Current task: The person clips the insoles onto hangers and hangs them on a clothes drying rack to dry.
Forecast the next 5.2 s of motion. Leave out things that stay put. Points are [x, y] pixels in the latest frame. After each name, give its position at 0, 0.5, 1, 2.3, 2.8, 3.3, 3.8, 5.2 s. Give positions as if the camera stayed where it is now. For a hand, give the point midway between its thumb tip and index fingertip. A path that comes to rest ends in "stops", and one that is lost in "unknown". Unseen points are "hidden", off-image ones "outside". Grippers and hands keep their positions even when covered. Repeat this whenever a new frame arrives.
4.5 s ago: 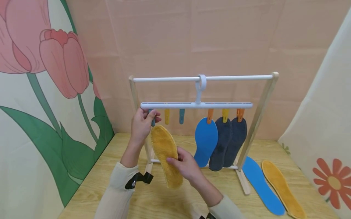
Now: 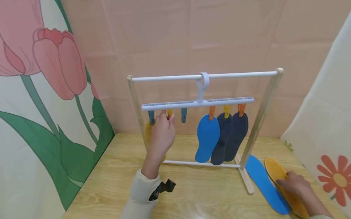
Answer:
yellow fleece insole: hidden hidden hidden [289, 180] [285, 179] [278, 178] [267, 177] [242, 171]

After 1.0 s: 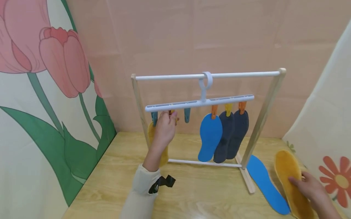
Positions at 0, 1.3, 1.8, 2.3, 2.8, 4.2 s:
yellow fleece insole: hidden [290, 180] [286, 179] [279, 178] [268, 177] [244, 170]

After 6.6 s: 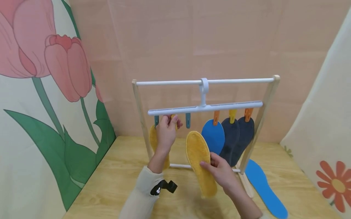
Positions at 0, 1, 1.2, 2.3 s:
yellow fleece insole: hidden [194, 161] [192, 160] [185, 159]

